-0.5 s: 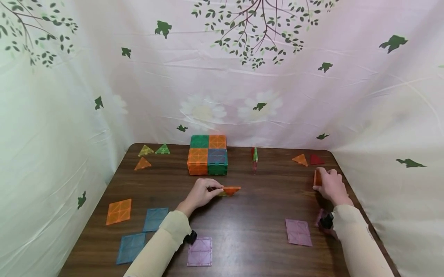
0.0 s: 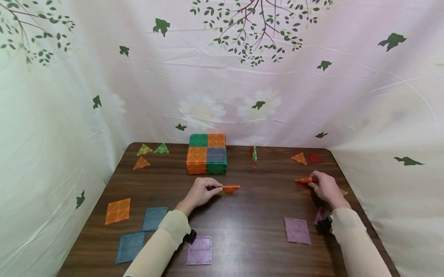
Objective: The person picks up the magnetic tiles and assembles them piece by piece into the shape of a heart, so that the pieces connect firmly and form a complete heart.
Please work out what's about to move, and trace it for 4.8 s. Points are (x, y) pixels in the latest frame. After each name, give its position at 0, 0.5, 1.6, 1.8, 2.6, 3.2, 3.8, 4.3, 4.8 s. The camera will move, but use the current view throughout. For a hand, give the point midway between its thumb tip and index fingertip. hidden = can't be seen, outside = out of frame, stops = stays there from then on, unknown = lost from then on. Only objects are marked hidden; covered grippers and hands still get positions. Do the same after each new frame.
yellow triangle tile: (223, 192) (222, 192) (224, 190) (224, 190) (227, 190) (246, 162) (268, 154) stops
orange triangle tile: (231, 189) (231, 188) (231, 187) (232, 187) (234, 188) (257, 166) (271, 157) stops
orange triangle tile: (304, 181) (277, 180) (241, 188) (241, 188) (240, 189) (265, 171) (273, 162) (270, 158) (270, 160)
left hand: (225, 190) (226, 190) (226, 188) (226, 188) (228, 187) (221, 188) (212, 191) (209, 191) (202, 189)
right hand: (315, 184) (286, 185) (252, 192) (250, 191) (246, 195) (267, 176) (278, 166) (273, 162) (274, 166)

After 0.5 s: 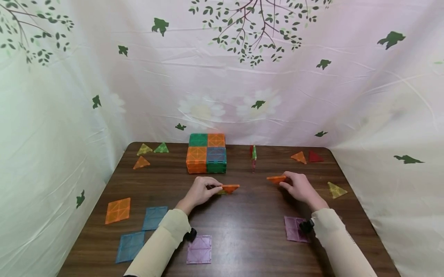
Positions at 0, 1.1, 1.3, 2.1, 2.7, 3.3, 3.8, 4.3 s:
yellow triangle tile: (222, 192) (224, 190) (224, 190) (226, 190) (246, 162) (268, 153) stops
orange triangle tile: (230, 188) (231, 187) (231, 187) (233, 187) (256, 166) (271, 156) stops
orange triangle tile: (277, 179) (241, 187) (240, 187) (240, 189) (264, 171) (273, 162) (269, 158) (269, 159)
left hand: (225, 189) (226, 187) (226, 188) (228, 187) (220, 188) (211, 190) (209, 191) (201, 189)
right hand: (286, 185) (251, 191) (250, 191) (246, 194) (267, 176) (277, 165) (273, 162) (274, 165)

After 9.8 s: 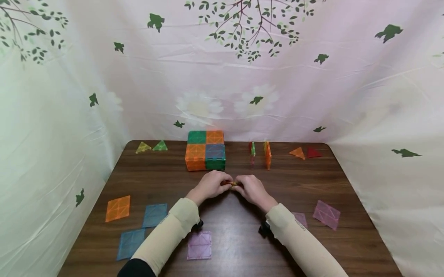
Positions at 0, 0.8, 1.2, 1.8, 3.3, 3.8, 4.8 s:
orange triangle tile: (228, 183) (224, 184) (226, 186) (225, 187) (225, 185) (230, 189) (286, 143)
yellow triangle tile: (234, 185) (233, 187) (234, 189) (234, 189) (233, 188) (237, 191) (288, 151)
green triangle tile: (160, 146) (160, 146) (163, 148) (159, 160) (216, 186) (221, 190) (278, 138)
left hand: (236, 186) (171, 143) (168, 149) (163, 161) (216, 187) (225, 191) (217, 195)
right hand: (236, 190) (237, 190) (238, 191) (238, 193) (237, 190) (241, 194) (295, 154)

